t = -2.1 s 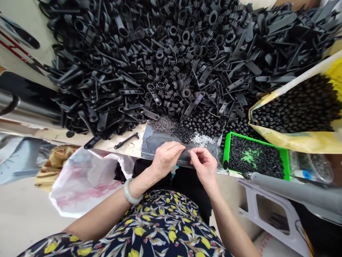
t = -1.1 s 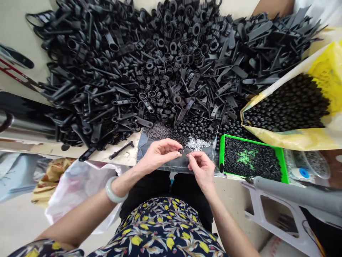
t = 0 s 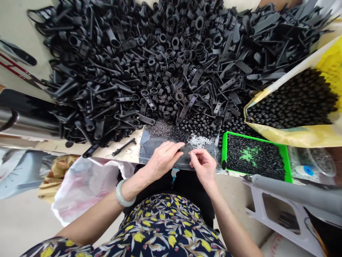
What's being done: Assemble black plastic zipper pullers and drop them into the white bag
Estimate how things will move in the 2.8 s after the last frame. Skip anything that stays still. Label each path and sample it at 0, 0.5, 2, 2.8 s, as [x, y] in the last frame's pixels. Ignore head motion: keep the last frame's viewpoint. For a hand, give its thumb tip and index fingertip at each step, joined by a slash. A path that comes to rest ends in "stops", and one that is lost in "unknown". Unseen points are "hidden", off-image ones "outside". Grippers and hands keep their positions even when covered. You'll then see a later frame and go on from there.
right hand: [191, 154]/[191, 155] [190, 154]/[190, 154] [182, 151]/[182, 151] unknown

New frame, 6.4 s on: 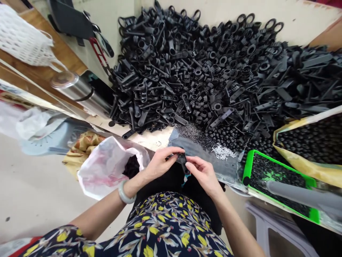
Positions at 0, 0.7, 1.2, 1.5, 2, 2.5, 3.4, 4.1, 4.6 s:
black plastic puller handle: [180, 158] [185, 155] [185, 159] [185, 161] [185, 161] [176, 145] [184, 143] [183, 152] [185, 151]
left hand: [177, 155]/[185, 153] [192, 154]/[192, 149] [194, 163]/[193, 158] [193, 166]/[189, 164] [193, 165]/[189, 163] [184, 145]/[181, 148] [197, 144]/[193, 149] [198, 155]/[193, 157] [200, 152]/[196, 155]
right hand: [186, 164]/[184, 160] [186, 160]/[184, 156] [192, 158]/[185, 155] [191, 161]/[185, 161] [191, 160]/[185, 159] [200, 143]/[200, 144] [204, 149]/[202, 148] [198, 158]/[195, 157] [201, 157]/[197, 154]

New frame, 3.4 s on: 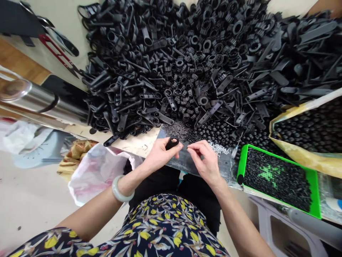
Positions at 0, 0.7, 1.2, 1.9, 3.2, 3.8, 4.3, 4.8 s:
black plastic puller handle: [170, 145] [169, 155] [170, 154] [172, 157] [176, 163] stops
left hand: [182, 145]/[180, 150] [182, 159]/[179, 161] [183, 155]/[181, 159] [185, 156]/[177, 167] [182, 168]/[182, 159] [184, 170]/[184, 162] [182, 171]/[184, 162] [181, 171]/[184, 162]
right hand: [190, 150]/[188, 150] [184, 160]/[181, 160] [187, 160]/[182, 157] [188, 160]/[183, 157] [184, 164]/[180, 163] stops

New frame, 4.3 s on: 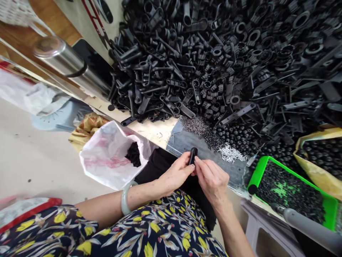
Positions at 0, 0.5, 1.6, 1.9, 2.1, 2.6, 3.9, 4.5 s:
black plastic puller handle: [192, 158] [192, 158] [191, 157] [191, 157] [190, 156] [191, 156] [187, 159] [192, 142]
black plastic ring: [235, 100] [235, 100] [235, 100] [235, 100] [235, 100] [235, 100] [235, 100] [233, 107]
left hand: [197, 167]/[199, 159] [196, 167]/[198, 159] [195, 166]/[197, 160] [194, 166]/[196, 160] [194, 166]/[197, 159] [192, 165]/[197, 158] [194, 161]/[194, 158] [201, 143]/[197, 137]
right hand: [198, 165]/[195, 159] [198, 163]/[195, 159] [197, 162]/[195, 157] [197, 162]/[194, 158] [196, 161]/[194, 157] [196, 158]/[196, 159] [223, 159]/[218, 149] [227, 117]/[236, 113]

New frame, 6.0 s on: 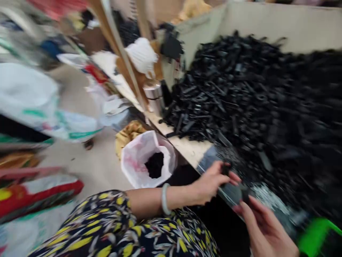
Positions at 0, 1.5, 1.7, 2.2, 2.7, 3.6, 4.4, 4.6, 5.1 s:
black plastic puller handle: [224, 171] [230, 183] [229, 184] [230, 186] [252, 206] [236, 188] stops
black plastic ring: [245, 194] [235, 174] [236, 176] [223, 176] hidden hidden hidden hidden hidden
left hand: [234, 182]/[232, 170] [243, 186]/[239, 186] [239, 183]/[237, 186] [220, 179]/[226, 163] [300, 206]/[294, 205] [248, 195]/[250, 192] [241, 193]/[244, 191] [240, 193]/[242, 190] [243, 193]/[243, 189]
right hand: [244, 208]/[247, 197] [235, 204]/[239, 192] [247, 204]/[245, 195] [235, 193]/[232, 188] [250, 210]/[244, 205] [282, 211]/[274, 209] [264, 203]/[260, 204] [263, 202]/[259, 204] [262, 204]/[256, 203]

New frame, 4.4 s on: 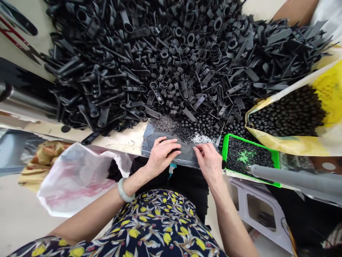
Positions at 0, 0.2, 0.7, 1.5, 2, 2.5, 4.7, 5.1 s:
black plastic puller handle: [174, 150] [173, 150] [175, 149] [173, 151] [173, 151] [173, 151] [109, 177] hidden
grey electric screwdriver: [297, 180] [297, 180] [297, 180] [297, 180] [297, 178] [246, 153] [286, 192] [284, 183]
left hand: [180, 152]/[181, 149] [180, 152]/[180, 149] [181, 150]/[181, 147] [179, 148]/[180, 149] [180, 149]/[180, 150] [180, 150]/[179, 151] [108, 171]/[113, 166] [152, 147]/[155, 145]
right hand: [197, 147]/[196, 149] [197, 146]/[197, 149] [194, 150]/[192, 151] [182, 150]/[178, 146] [263, 184]/[296, 177] [200, 147]/[211, 132] [276, 190]/[293, 172] unknown

